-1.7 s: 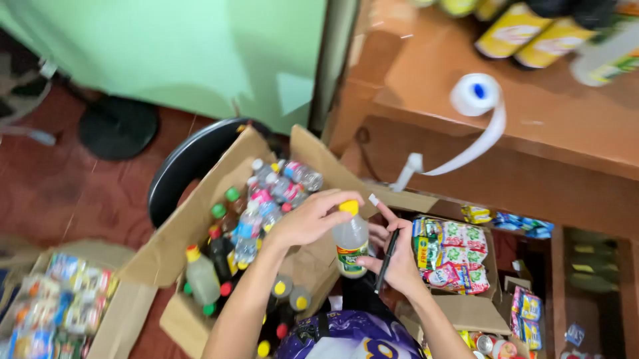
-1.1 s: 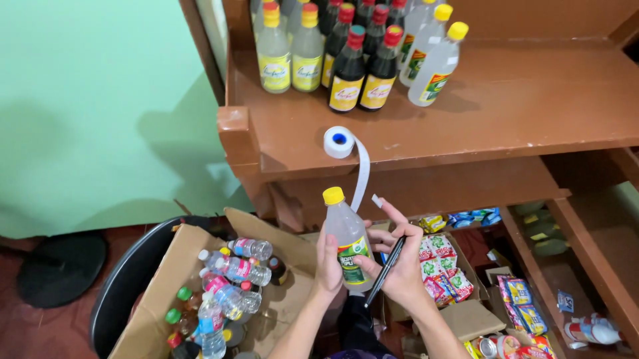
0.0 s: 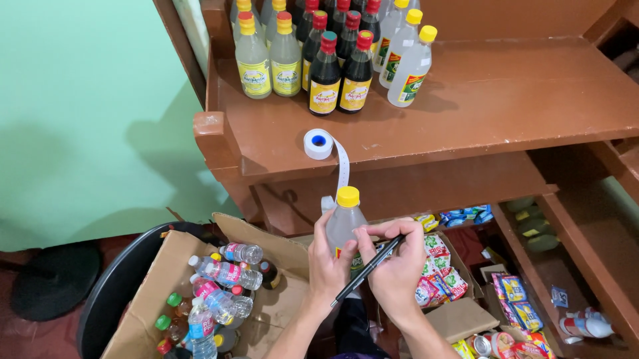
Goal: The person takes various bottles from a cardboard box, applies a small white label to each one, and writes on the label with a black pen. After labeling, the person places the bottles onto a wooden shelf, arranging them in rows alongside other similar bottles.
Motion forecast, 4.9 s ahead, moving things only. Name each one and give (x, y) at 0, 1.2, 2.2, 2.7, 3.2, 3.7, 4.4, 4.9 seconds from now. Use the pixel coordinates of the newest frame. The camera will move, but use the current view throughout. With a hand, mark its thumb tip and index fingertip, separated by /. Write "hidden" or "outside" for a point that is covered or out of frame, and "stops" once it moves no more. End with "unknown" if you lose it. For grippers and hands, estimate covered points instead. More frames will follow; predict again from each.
clear vinegar bottle with yellow cap and green label: (346, 236) (353, 259) (345, 260) (347, 262) (362, 264) (402, 196) (468, 91) (441, 62)
black pen: (368, 268) (435, 304) (416, 305) (423, 302) (454, 298) (444, 239) (479, 144) (446, 96)
small white label: hidden (366, 255) (356, 257) (357, 259) (370, 262) (406, 193) (472, 95) (441, 63)
left hand: (356, 239)/(335, 209) (356, 256)/(351, 228) (346, 256)/(345, 229) (346, 259)/(346, 229) (355, 261)/(360, 232) (383, 196)/(386, 176) (445, 101)/(436, 83) (445, 111)/(430, 87)
right hand: (360, 233)/(388, 232) (421, 277)/(420, 270) (396, 251)/(405, 281) (404, 250)/(411, 277) (466, 298)/(431, 266) (394, 244)/(421, 206) (437, 137)/(468, 121) (419, 96)/(437, 82)

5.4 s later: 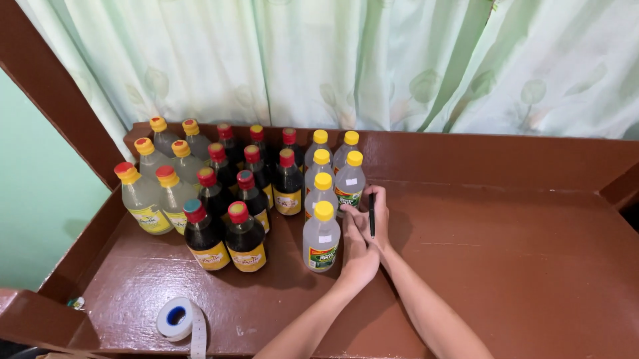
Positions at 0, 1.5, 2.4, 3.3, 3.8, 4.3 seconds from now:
clear vinegar bottle with yellow cap and green label: (349, 185) (314, 179) stops
black pen: (371, 214) (370, 328) outside outside outside outside
roll of white labels with blue core: (177, 318) (177, 318) (160, 305) (147, 317) (128, 330) (147, 329)
small white label: (352, 182) (316, 184) hidden hidden hidden hidden
left hand: (370, 240)/(345, 209) outside/(201, 348) (159, 358)/(183, 344) outside outside outside
right hand: (342, 207)/(365, 195) (362, 291)/(355, 285) outside outside outside outside

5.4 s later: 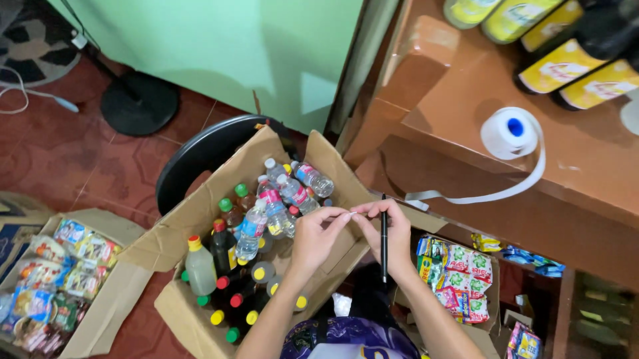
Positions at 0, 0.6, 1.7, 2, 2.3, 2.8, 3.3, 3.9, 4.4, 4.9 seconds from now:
clear vinegar bottle with yellow cap and green label: (298, 300) (298, 300) (308, 267) (324, 234) (337, 229) (361, 228) (382, 240) (403, 258) (438, 274) (446, 265)
black pen: (383, 239) (363, 228) (371, 259) (377, 256) (373, 254) (430, 260) (423, 267) (453, 248) outside outside
small white label: (352, 213) (332, 204) (341, 235) (350, 221) (370, 203) (397, 229) (393, 236) (411, 247) (444, 266) (456, 264)
left hand: (347, 216)/(347, 213) (259, 224)/(257, 220) (324, 266)/(325, 251) (315, 224)/(312, 213) (330, 202)/(340, 198) (341, 207)/(368, 207) (365, 221)/(385, 207) (398, 276)/(408, 226) (442, 285)/(442, 210) (445, 273)/(445, 204)
right hand: (356, 217)/(372, 216) (338, 220)/(350, 210) (349, 251)/(358, 238) (352, 248)/(366, 232) (339, 254)/(373, 231) (410, 231)/(433, 229) (402, 238)/(429, 238) (421, 238)/(444, 224) (567, 347)/(508, 290) (522, 297)/(511, 308)

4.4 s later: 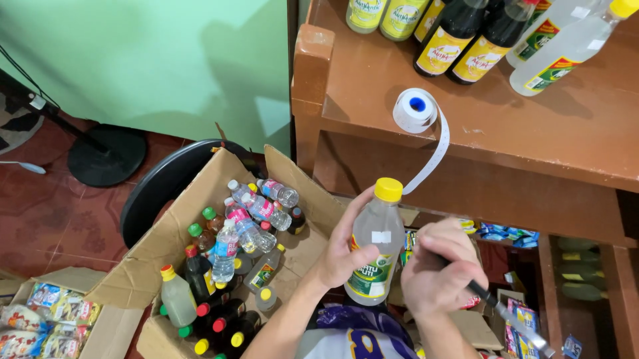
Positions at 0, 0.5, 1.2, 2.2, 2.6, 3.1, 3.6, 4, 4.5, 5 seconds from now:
clear vinegar bottle with yellow cap and green label: (375, 243) (374, 231) (359, 227) (357, 226) (358, 227) (363, 236) (429, 230) (523, 164) (616, 118) (570, 62)
black pen: (489, 302) (448, 292) (426, 283) (421, 281) (427, 281) (443, 287) (518, 283) (556, 221) (586, 177) (568, 96)
small white label: (380, 236) (384, 229) (369, 225) (367, 224) (368, 225) (371, 233) (432, 230) (522, 171) (611, 130) (573, 65)
left hand: (375, 250)/(375, 189) (370, 236)/(372, 182) (359, 230)/(359, 182) (360, 227)/(357, 183) (360, 230)/(356, 185) (363, 236)/(362, 189) (417, 232)/(422, 187) (501, 168)/(502, 135) (601, 112)/(614, 87) (531, 99)/(537, 81)
right hand: (474, 276)/(426, 241) (427, 239)/(426, 254) (405, 239)/(407, 251) (405, 224)/(404, 248) (405, 226)/(408, 252) (417, 231)/(415, 256) (531, 275)/(494, 239) (529, 194)/(528, 191) (544, 157)/(581, 156) (540, 88)/(574, 83)

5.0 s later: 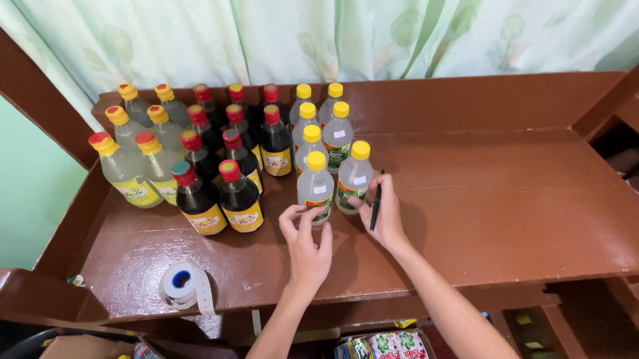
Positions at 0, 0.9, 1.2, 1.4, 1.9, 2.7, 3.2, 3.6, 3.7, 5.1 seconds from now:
clear vinegar bottle with yellow cap and green label: (353, 179) (343, 162) (344, 154) stops
black pen: (376, 202) (374, 188) (397, 230) (377, 289) outside outside outside outside outside outside
roll of white labels with blue core: (182, 284) (182, 284) (182, 284) (182, 284) (155, 289) (101, 323) (113, 319) (129, 306) (132, 306) (142, 299)
small white label: (359, 181) (346, 163) (344, 155) (344, 155) (344, 155) (344, 155) (344, 155) (344, 155) (344, 155) hidden
left hand: (325, 224)/(320, 209) (314, 236)/(310, 224) (246, 327)/(262, 342) (238, 320)/(217, 309) outside outside outside outside outside outside
right hand: (352, 199)/(375, 191) (349, 178)/(371, 171) (379, 204)/(388, 204) (362, 258)/(368, 260) outside outside outside outside outside outside

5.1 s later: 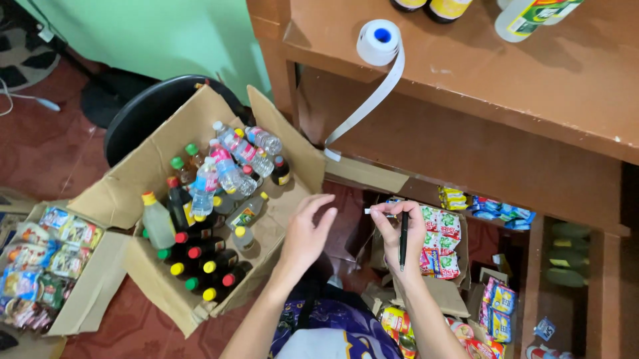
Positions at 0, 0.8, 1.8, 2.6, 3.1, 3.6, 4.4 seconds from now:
clear vinegar bottle with yellow cap and green label: (245, 241) (245, 246) (270, 219) (359, 206) (365, 236) (361, 238) (364, 266)
black pen: (403, 237) (326, 255) (312, 252) (364, 249) (391, 281) (379, 275) (451, 345)
small white label: (368, 210) (294, 230) (302, 209) (396, 204) (379, 230) (379, 240) (379, 259)
left hand: (334, 210)/(333, 196) (250, 251)/(247, 227) (264, 205)/(275, 195) (346, 190)/(369, 185) (363, 201)/(383, 213) (358, 209)/(377, 217) (367, 246)/(392, 243)
right hand: (375, 211)/(392, 212) (302, 235)/(315, 228) (294, 229)/(315, 225) (337, 226)/(382, 233) (386, 235)/(412, 251) (375, 234)/(401, 249) (462, 302)/(423, 276)

